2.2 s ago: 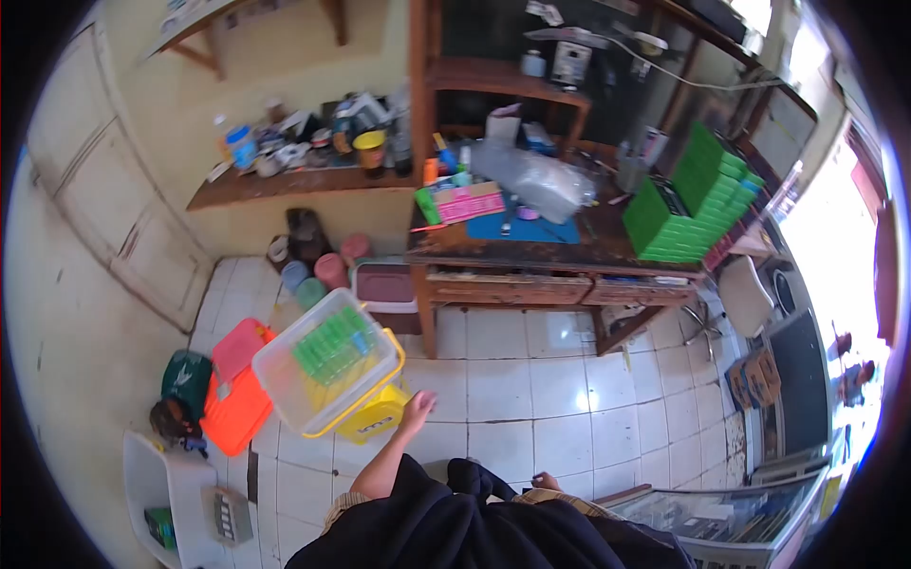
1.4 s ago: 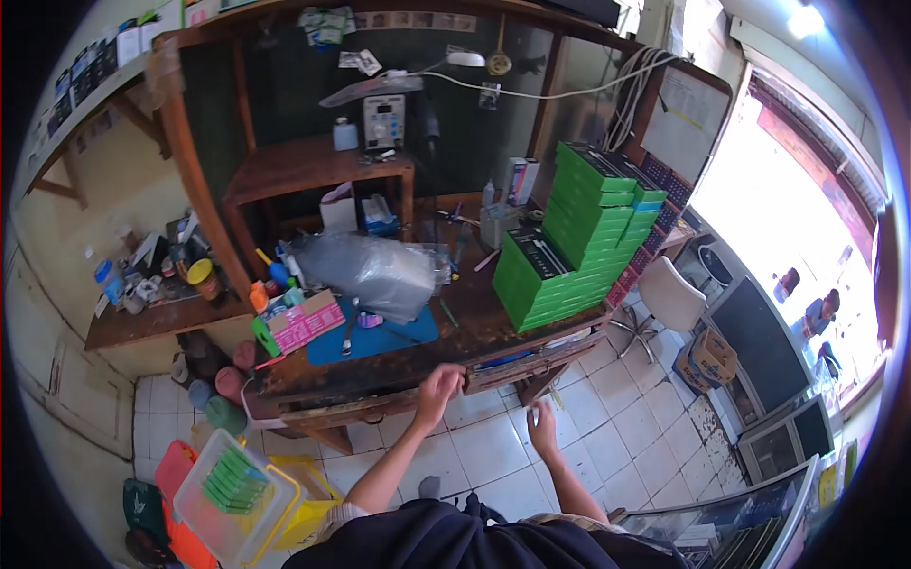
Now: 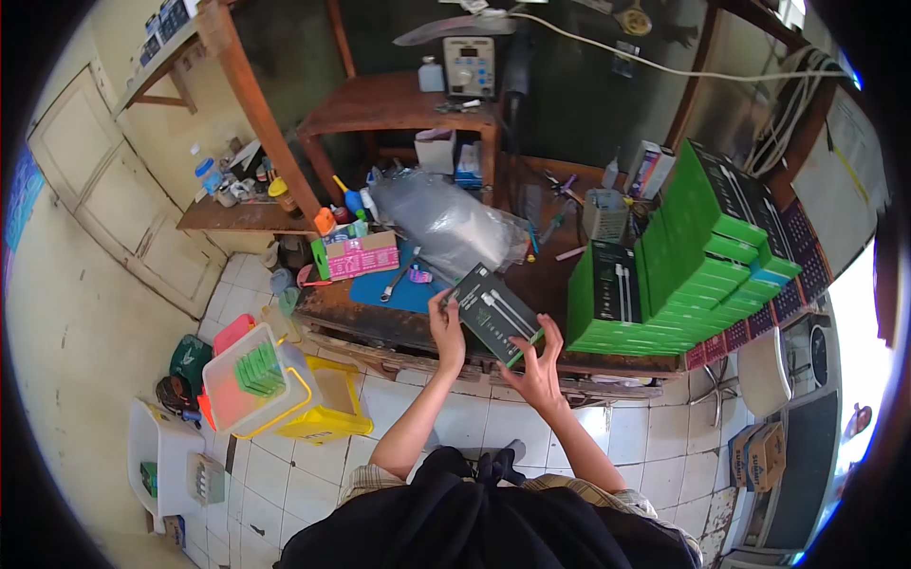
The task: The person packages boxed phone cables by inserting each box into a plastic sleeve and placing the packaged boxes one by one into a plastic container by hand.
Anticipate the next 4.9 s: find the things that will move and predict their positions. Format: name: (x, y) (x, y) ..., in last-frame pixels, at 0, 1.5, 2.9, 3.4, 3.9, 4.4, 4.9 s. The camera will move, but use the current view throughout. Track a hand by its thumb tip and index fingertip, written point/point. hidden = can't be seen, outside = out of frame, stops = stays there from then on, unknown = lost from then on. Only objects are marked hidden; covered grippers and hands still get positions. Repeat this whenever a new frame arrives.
green and black cable box: (495, 314) (356, 290) (356, 290) (356, 290) (356, 290) (356, 290) (375, 289)
clear plastic sleeve: hidden (461, 260) (409, 252) (353, 297) (324, 342) (343, 328) (330, 326)
left hand: (452, 299)/(449, 291) (464, 288)/(447, 256) (393, 277)/(395, 263) (332, 313)/(323, 310) (309, 331)/(301, 327) (318, 306)/(311, 300) (310, 303)/(303, 298)
right hand: (506, 362)/(516, 338) (467, 279)/(471, 264) (428, 240)/(429, 234) (384, 277)/(382, 268) (349, 281)/(344, 273) (356, 260)/(358, 260) (379, 302)/(385, 265)

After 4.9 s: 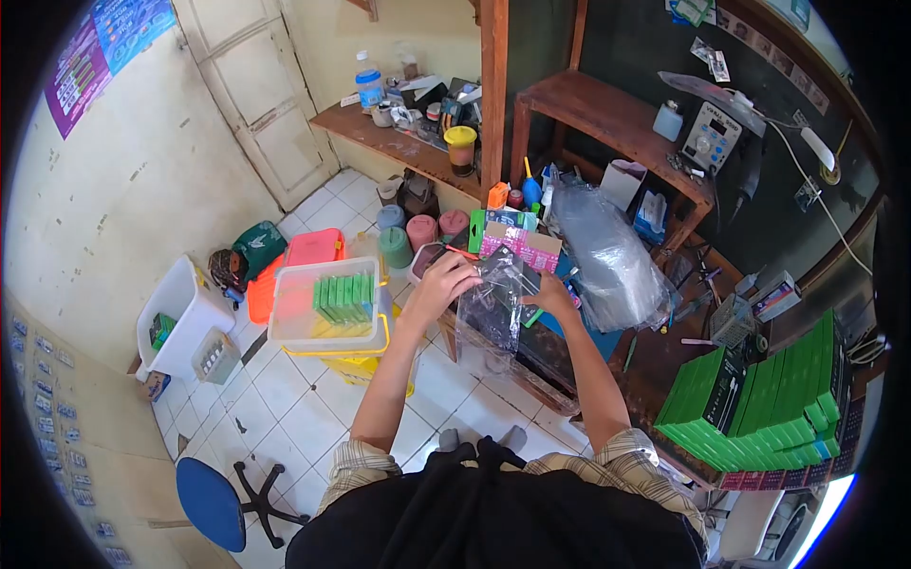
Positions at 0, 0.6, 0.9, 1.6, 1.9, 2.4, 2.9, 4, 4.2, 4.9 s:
green and black cable box: (515, 286) (607, 213) (624, 226) (607, 251) (605, 259) (595, 258) (600, 277) (594, 255) (581, 240) (565, 257)
clear plastic sleeve: (488, 316) (523, 327) (537, 330) (511, 322) (513, 324) (523, 333) (541, 331) (547, 329) (544, 332) (554, 343)
left hand: (477, 283)/(472, 274) (520, 278)/(516, 268) (542, 281)/(542, 269) (538, 279)/(536, 267) (530, 279)/(534, 264) (532, 291)/(531, 276) (528, 269)/(522, 264) (557, 283)/(553, 241) (552, 273)/(543, 226) (549, 285)/(544, 209)
right hand: (518, 302)/(537, 268) (616, 246)/(599, 237) (601, 251)/(603, 234) (586, 286)/(599, 263) (589, 299)/(600, 270) (583, 300)/(601, 264) (590, 310)/(607, 288) (589, 302)/(617, 263) (590, 294)/(614, 258) (587, 297)/(613, 241)

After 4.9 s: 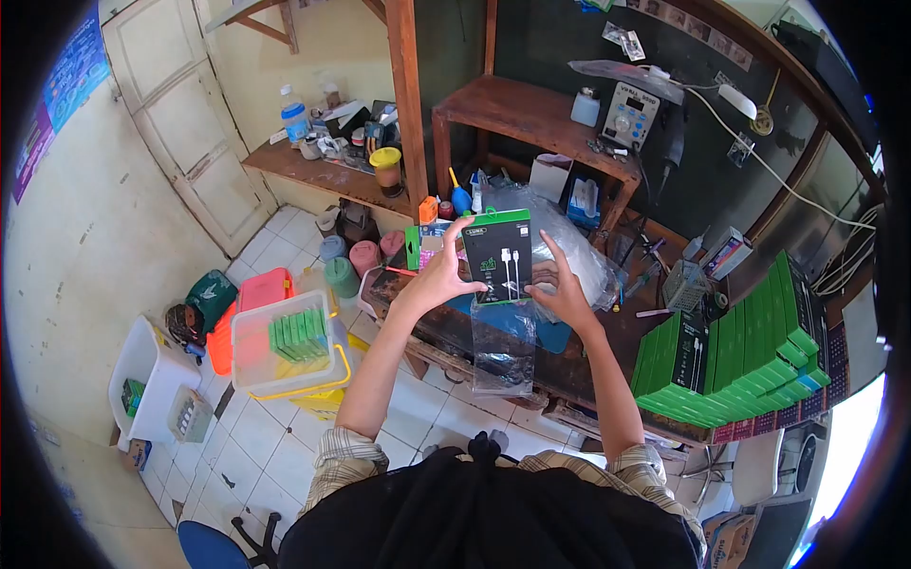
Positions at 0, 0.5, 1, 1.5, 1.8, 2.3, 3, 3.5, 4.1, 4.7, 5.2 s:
green and black cable box: (498, 257) (497, 286) (497, 295) (493, 305) (493, 308) (499, 297) (513, 303) (524, 316) (518, 327) stops
clear plastic sleeve: (503, 341) (490, 326) (490, 327) (492, 322) (491, 323) (500, 287) (518, 283) (530, 292) (524, 314) stops
left hand: (487, 287)/(468, 215) (480, 279)/(481, 261) (487, 286)/(481, 274) (475, 271)/(467, 259) (478, 276)/(471, 267) (470, 227)/(475, 229) (504, 252)/(503, 256) (515, 267)/(509, 272) (508, 282)/(493, 297) (516, 321)/(516, 283) (512, 322)/(509, 291)
right hand: (527, 292)/(543, 233) (525, 283)/(524, 251) (529, 281)/(531, 277) (527, 271)/(533, 267) (527, 266)/(531, 259) (540, 234)/(537, 240) (538, 271)/(541, 268) (555, 281)/(554, 288) (553, 301)/(553, 317) (546, 308)/(537, 312) (527, 315)/(541, 285)

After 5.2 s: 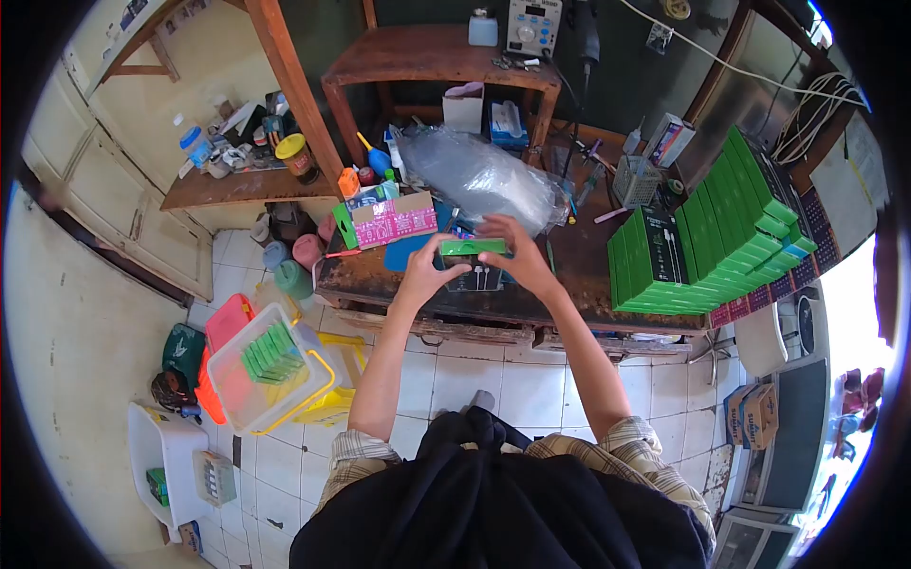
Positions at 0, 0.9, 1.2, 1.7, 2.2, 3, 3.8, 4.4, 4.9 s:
green and black cable box: (474, 265) (421, 266) (341, 317) (236, 389) (235, 380) (248, 368) stops
clear plastic sleeve: (474, 260) (421, 260) (340, 313) (236, 389) (235, 380) (248, 368) stops
left hand: (468, 268)/(455, 237) (401, 281)/(395, 280) (322, 331)/(321, 329) (227, 396)/(230, 396) (231, 380)/(232, 382) (259, 377)/(246, 367) (253, 378)/(242, 366) (359, 441)/(361, 431) (443, 431)/(451, 422)
right hand: (481, 256)/(486, 220) (441, 260)/(447, 259) (356, 297)/(373, 257) (234, 386)/(237, 366) (242, 394)/(244, 380) (256, 386)/(255, 376) (264, 382)/(271, 378) (437, 462)/(434, 460) (517, 461)/(514, 458)

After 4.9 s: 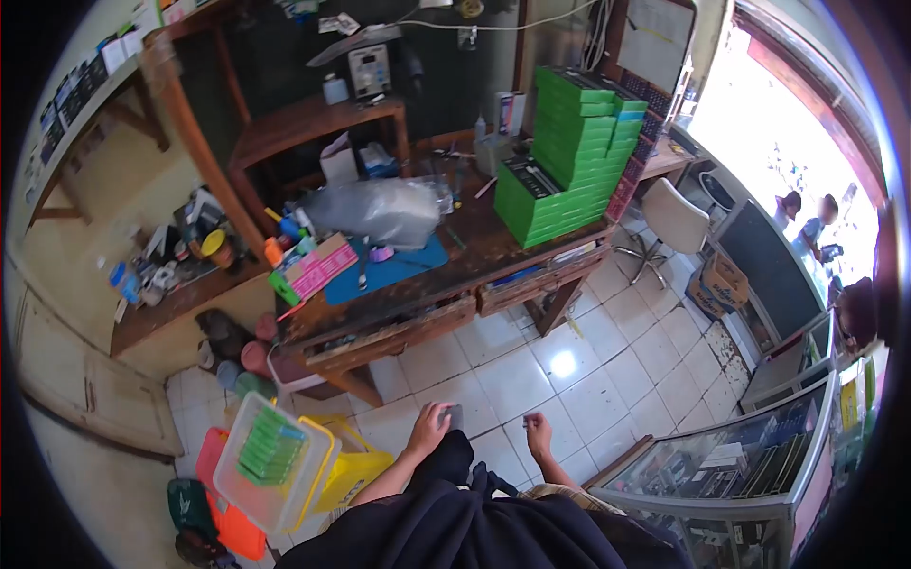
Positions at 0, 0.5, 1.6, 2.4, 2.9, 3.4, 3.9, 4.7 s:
green and black cable box: (532, 176) (532, 176) (417, 238) (341, 258) (345, 274) stops
clear plastic sleeve: hidden hidden hidden hidden (406, 228) (424, 218) (414, 208) (338, 228)
left hand: (448, 418)/(449, 405) (506, 179)/(490, 160) (391, 247)/(374, 243) (326, 275)/(303, 264) (406, 245)/(399, 227) (436, 239)/(422, 209) (396, 203)/(397, 201) (316, 227)/(316, 224)
right hand: (530, 417)/(526, 417) (547, 215)/(570, 194) (442, 257)/(442, 220) (373, 255)/(364, 237) (424, 240)/(424, 232) (438, 216)/(439, 215) (429, 190)/(431, 188) (354, 220)/(355, 201)

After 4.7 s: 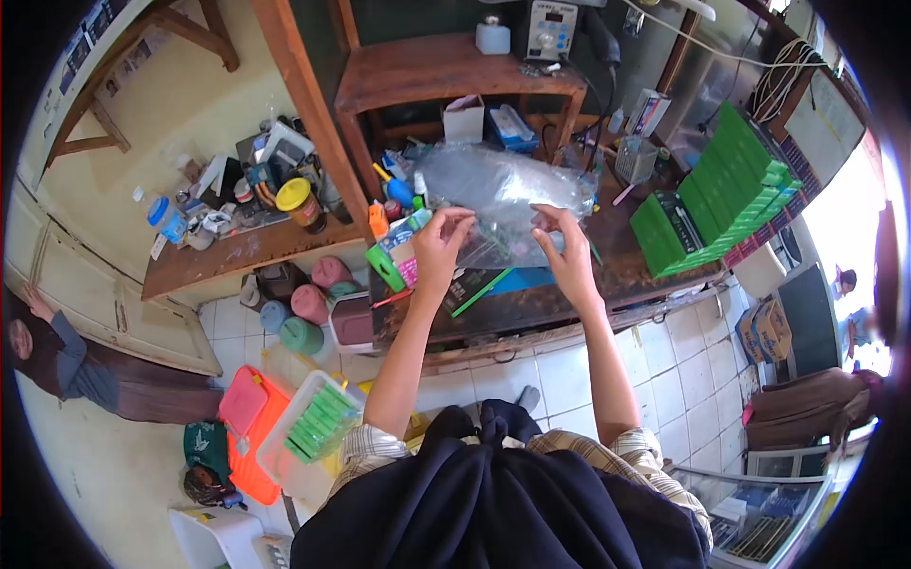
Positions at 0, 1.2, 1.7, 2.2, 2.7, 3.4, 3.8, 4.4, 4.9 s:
green and black cable box: (471, 284) (461, 279) (601, 230) (653, 203) (629, 173) (625, 171) (659, 148) (605, 163) (580, 164)
clear plastic sleeve: (505, 235) (403, 224) (559, 209) (596, 243) (602, 235) (593, 221) (597, 221) (580, 226) (574, 233)
left hand: (470, 222)/(470, 217) (357, 220)/(345, 205) (522, 186)/(523, 179) (608, 212)/(608, 212) (593, 211)/(590, 201) (568, 195)/(565, 187) (577, 202)/(577, 195) (562, 198)/(562, 187) (562, 198)/(538, 185)
right hand: (534, 234)/(538, 209) (490, 295)/(462, 243) (599, 230)/(602, 219) (668, 207)/(638, 201) (627, 185)/(610, 178) (623, 184)/(615, 178) (639, 160)/(633, 149) (605, 193)/(598, 181) (585, 199)/(583, 164)

